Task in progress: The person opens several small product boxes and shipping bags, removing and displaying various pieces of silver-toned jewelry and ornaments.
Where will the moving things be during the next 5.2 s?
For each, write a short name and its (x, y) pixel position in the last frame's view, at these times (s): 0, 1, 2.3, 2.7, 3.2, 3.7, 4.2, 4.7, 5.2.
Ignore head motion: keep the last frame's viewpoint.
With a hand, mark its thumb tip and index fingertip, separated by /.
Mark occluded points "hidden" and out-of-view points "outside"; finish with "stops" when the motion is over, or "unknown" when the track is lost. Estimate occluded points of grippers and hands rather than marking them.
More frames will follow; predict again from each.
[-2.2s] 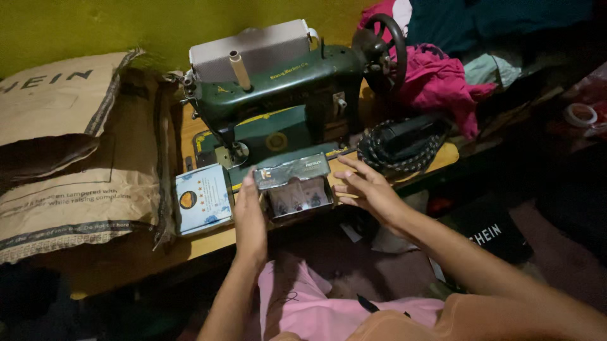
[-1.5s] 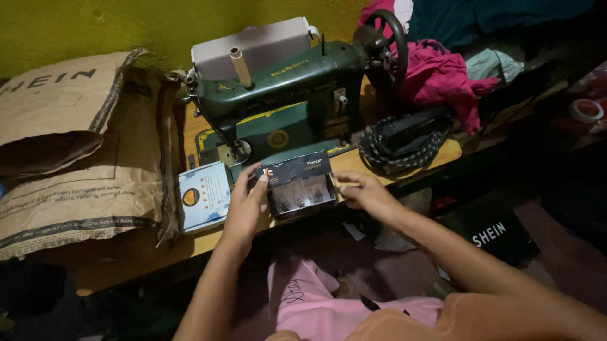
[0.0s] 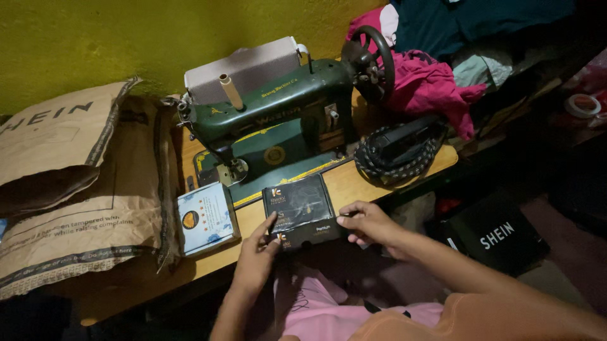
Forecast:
small black jewelry box: (302, 212) (330, 199) (319, 191) (320, 195) (327, 196) (305, 217) (302, 215) (298, 215) (297, 211)
left hand: (279, 243)/(274, 214) (307, 242)/(308, 201) (313, 212)/(314, 173) (315, 214)/(314, 175) (308, 219)/(294, 185) (288, 249)/(274, 217) (289, 246)/(269, 215) (290, 249)/(261, 205) (291, 244)/(265, 215)
right hand: (340, 220)/(341, 215) (358, 197)/(350, 175) (352, 190)/(333, 190) (354, 196)/(331, 188) (353, 195)/(348, 159) (341, 196)/(332, 182) (332, 179)/(315, 169) (334, 184)/(327, 180) (326, 180)/(329, 189)

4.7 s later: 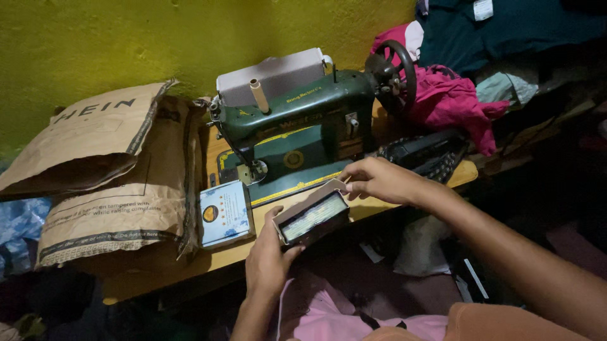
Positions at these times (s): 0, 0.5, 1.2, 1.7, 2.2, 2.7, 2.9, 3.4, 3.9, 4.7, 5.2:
small black jewelry box: (312, 216) (311, 213) (312, 214) (312, 217) (310, 213) (315, 204) (317, 203) (340, 195) (334, 197) (312, 206) (309, 214)
left hand: (302, 249)/(278, 204) (304, 244)/(281, 214) (304, 245)/(282, 217) (304, 246)/(285, 209) (305, 239)/(283, 216) (297, 236)/(269, 197) (294, 237)/(275, 194) (320, 225)/(314, 195) (314, 232)/(303, 205) (294, 230)/(272, 210) (275, 219)/(280, 229)
right hand: (349, 188)/(342, 185) (341, 185)/(344, 194) (344, 189)/(345, 190) (346, 195)/(330, 178) (345, 187)/(334, 174) (350, 184)/(337, 169) (357, 186)/(343, 171) (373, 177)/(362, 163) (367, 180)/(354, 164) (353, 194)/(341, 179) (334, 196)/(333, 191)

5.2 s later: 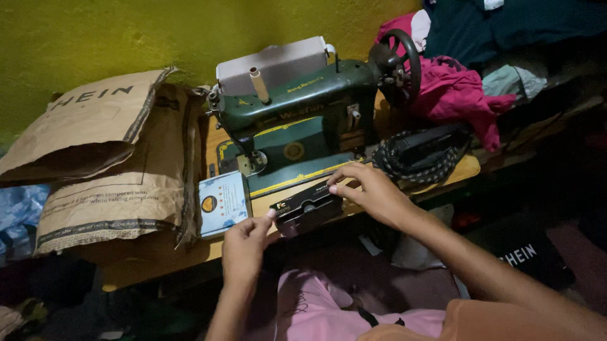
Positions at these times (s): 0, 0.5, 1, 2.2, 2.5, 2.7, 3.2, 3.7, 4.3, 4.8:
bright pink cloth: (457, 94) (457, 94) (457, 94) (457, 94) (457, 94) (457, 94) (457, 94) (444, 80) (538, 97) (447, 244)
left hand: (272, 212)/(277, 223) (277, 222)/(277, 221) (272, 231)/(268, 229) (278, 224)/(275, 227) (284, 232)/(276, 218) (288, 231)/(284, 218) (282, 230)/(288, 237) (268, 241)/(270, 240) (282, 231)/(288, 223) (367, 172)/(391, 174)
right hand: (332, 190)/(332, 185) (336, 196)/(335, 174) (339, 200)/(336, 183) (341, 203)/(340, 173) (354, 214)/(345, 193) (351, 215)/(343, 194) (424, 122)/(417, 110) (439, 113)/(443, 65) (559, 138)/(597, 74) (483, 220)/(454, 209)

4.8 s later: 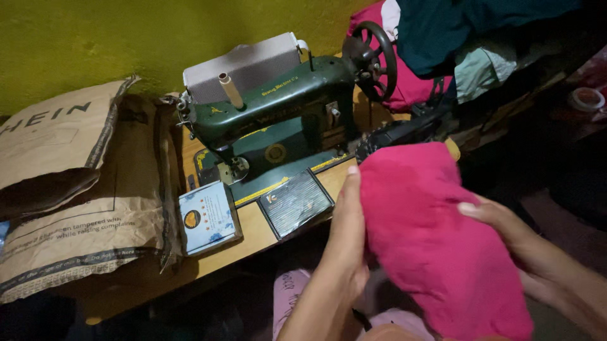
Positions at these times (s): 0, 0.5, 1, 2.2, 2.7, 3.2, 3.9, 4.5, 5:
small black jewelry box: (295, 204) (295, 204) (298, 199) (260, 202) (262, 188) (267, 186) (267, 175) (269, 198) (265, 167)
bright pink cloth: (436, 237) (403, 248) (395, 218) (272, 157) (299, 155) (288, 146) (322, 126) (246, 164) (327, 152)
left hand: (351, 170)/(375, 170) (318, 207)/(340, 209) (305, 209)/(265, 196) (283, 221)/(250, 154) (283, 226)/(234, 161) (288, 217)/(240, 158) (261, 192)/(261, 202) (246, 177)/(302, 191) (226, 183)/(300, 191)
right hand: (467, 207)/(438, 198) (423, 198)/(385, 222) (419, 185)/(387, 194) (298, 194)/(291, 149) (321, 169)/(317, 123) (301, 161)/(299, 112) (333, 96)/(334, 99) (276, 186)/(282, 139) (344, 136)/(347, 117)

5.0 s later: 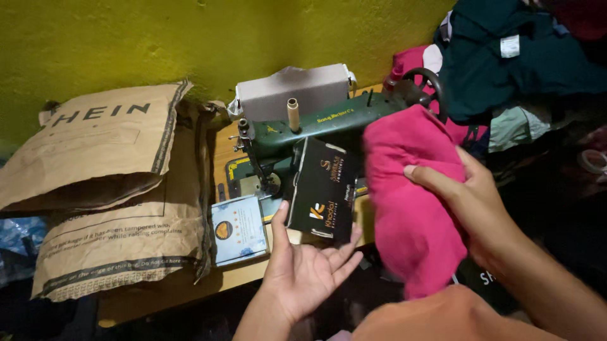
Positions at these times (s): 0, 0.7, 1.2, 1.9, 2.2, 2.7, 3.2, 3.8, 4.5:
small black jewelry box: (322, 192) (318, 182) (301, 200) (330, 217) (301, 185) stops
bright pink cloth: (414, 197) (386, 251) (415, 234) (434, 253) (446, 261) (460, 257) (427, 252) (429, 274) (425, 256)
light blue floral box: (240, 229) (240, 229) (240, 229) (240, 229) (240, 229) (240, 229) (240, 229) (235, 227) (289, 257)
left hand: (280, 202)/(348, 218) (278, 194)/(330, 207) (275, 213)/(311, 229) (317, 234)/(302, 232) (320, 200)/(267, 198) (301, 196)/(266, 186) (272, 257)/(204, 254) (264, 251)/(209, 266) (298, 295)/(248, 246)
right hand: (414, 176)/(411, 154) (387, 218)/(377, 208) (411, 207)/(402, 201) (417, 240)/(410, 210) (426, 247)/(424, 218) (450, 247)/(448, 223) (416, 244)/(413, 215) (414, 264)/(409, 233) (409, 243)/(408, 215)

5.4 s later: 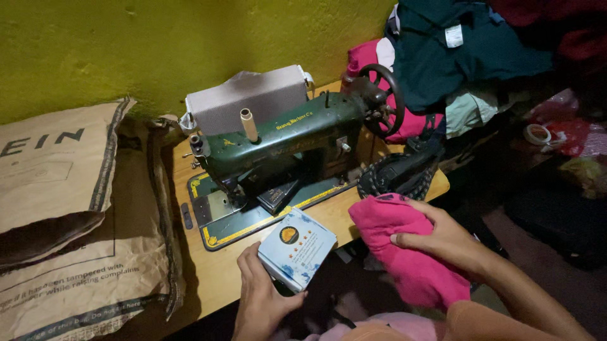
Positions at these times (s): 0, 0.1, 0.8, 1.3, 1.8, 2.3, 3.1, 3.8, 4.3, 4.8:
bright pink cloth: (406, 248) (405, 245) (353, 233) (370, 229) (354, 229) (364, 230) (375, 237) (429, 199) (376, 215) (354, 237)
light blue floral box: (297, 249) (297, 253) (309, 265) (284, 252) (307, 263) (288, 256) (299, 252) (274, 224) (280, 234) (260, 239)
left hand: (304, 291)/(257, 236) (308, 293)/(257, 235) (319, 303)/(283, 222) (310, 286)/(235, 199) (319, 303)/(272, 203) (305, 287)/(251, 184) (326, 287)/(269, 198) (274, 241)/(237, 219) (295, 232)/(245, 229) (281, 233)/(242, 231)
right hand: (391, 236)/(391, 206) (390, 232)/(388, 203) (329, 226)/(332, 181) (357, 208)/(343, 187) (328, 217)/(316, 189) (348, 197)/(331, 191) (340, 221)/(317, 200) (421, 162)/(403, 170) (352, 203)/(349, 163) (326, 218)/(307, 182)

